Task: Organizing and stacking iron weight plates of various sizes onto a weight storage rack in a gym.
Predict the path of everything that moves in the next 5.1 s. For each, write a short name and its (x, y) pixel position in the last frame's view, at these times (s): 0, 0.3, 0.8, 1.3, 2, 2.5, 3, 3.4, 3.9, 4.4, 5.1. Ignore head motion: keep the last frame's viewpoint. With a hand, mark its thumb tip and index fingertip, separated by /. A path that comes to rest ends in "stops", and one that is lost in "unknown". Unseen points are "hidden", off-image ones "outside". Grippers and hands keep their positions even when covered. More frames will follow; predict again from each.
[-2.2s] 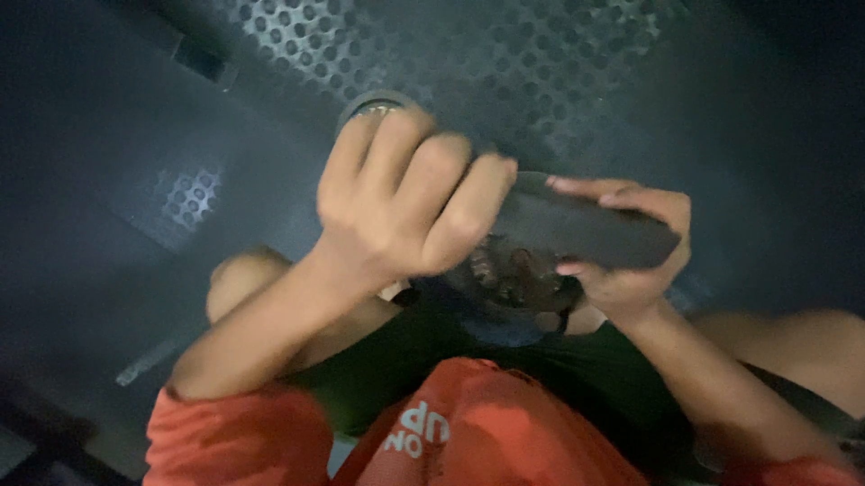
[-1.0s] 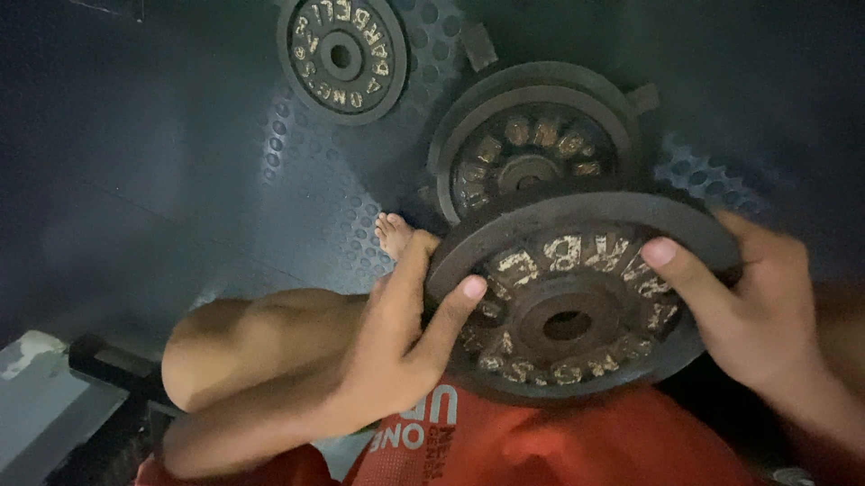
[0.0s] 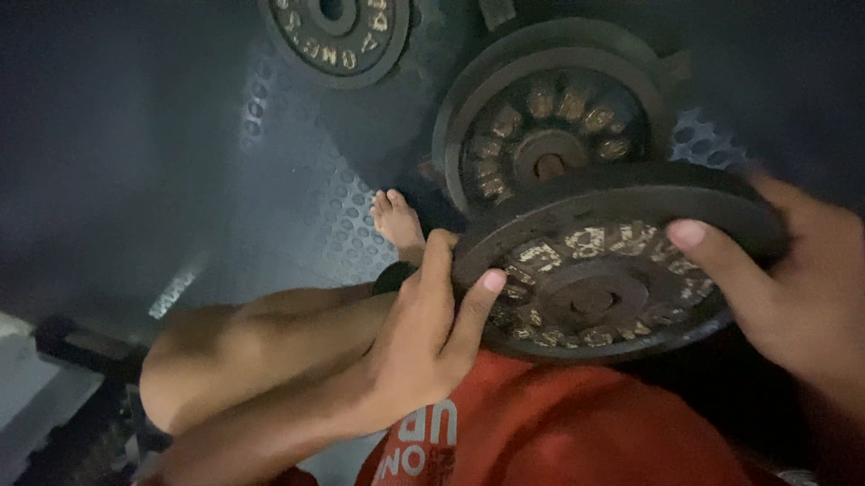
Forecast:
black iron weight plate with gold lettering: (595, 281) (587, 250) (558, 190) (550, 179) (557, 177) (554, 178) stops
small black iron weight plate with gold lettering: (333, 12) (333, 12) (333, 12) (333, 12) (333, 12) (333, 12) (333, 12) (333, 12) (333, 12) (309, 37) (298, 23)
left hand: (493, 278)/(467, 277) (501, 246)/(475, 242) (501, 172)/(463, 162) (499, 157)/(463, 149) (518, 147)/(519, 99) (549, 116)/(552, 85) (546, 148)/(543, 137) (401, 2)/outside (316, 1)/outside (350, 29)/outside (348, 18)/outside
right hand: (684, 226)/(691, 221) (650, 194)/(680, 202) (599, 131)/(620, 138) (590, 114)/(611, 124) (597, 120)/(628, 129) (597, 126)/(620, 91) (594, 126)/(603, 118) (604, 126)/(602, 103) (662, 154)/(663, 106) (393, 11)/outside (346, 14)/outside

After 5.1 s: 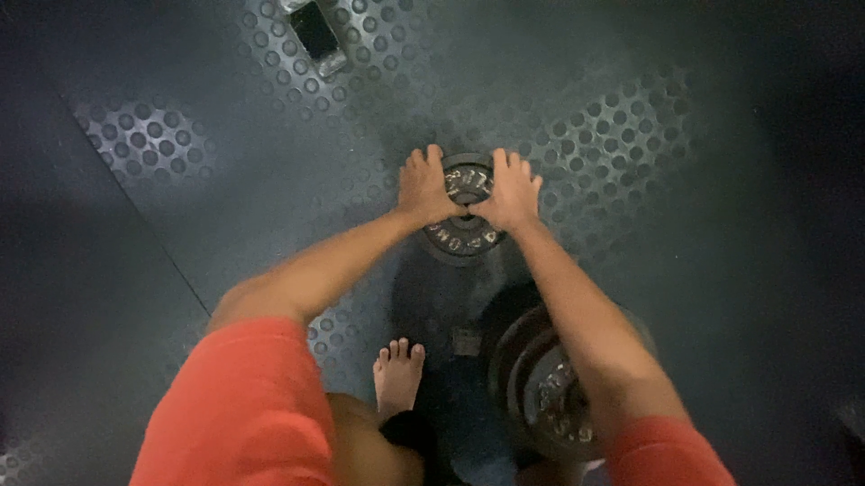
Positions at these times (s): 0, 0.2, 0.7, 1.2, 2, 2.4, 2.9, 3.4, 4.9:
small black iron weight plate with gold lettering: (466, 207) (463, 204) (467, 236) (493, 263) (681, 456) (646, 483) outside outside (581, 407)
left hand: (469, 214)/(438, 155) (454, 197)/(433, 155) (450, 234)/(448, 195) (436, 280)/(393, 230) outside outside outside outside (539, 402)/(485, 370)
right hand: (466, 210)/(496, 159) (471, 195)/(495, 149) (464, 229)/(479, 223) (494, 247)/(510, 241) (727, 408)/(713, 410) (672, 441)/(689, 431) (678, 465)/(697, 442) (666, 467)/(665, 433) (577, 371)/(594, 358)

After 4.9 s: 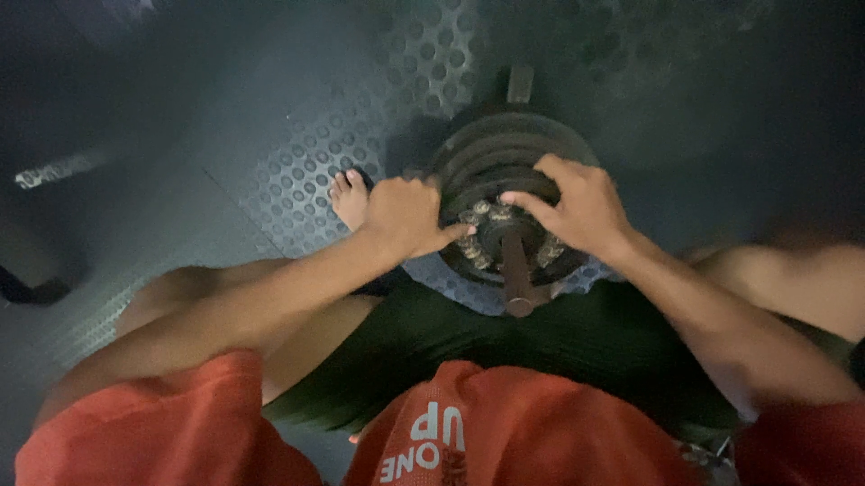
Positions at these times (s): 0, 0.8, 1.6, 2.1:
left hand: (471, 228)/(424, 197) (494, 191)/(494, 165) (495, 183)/(498, 168) (498, 210)/(506, 172)
right hand: (509, 194)/(535, 181) (517, 190)/(537, 162) (528, 180)/(542, 167) (508, 198)/(523, 158)

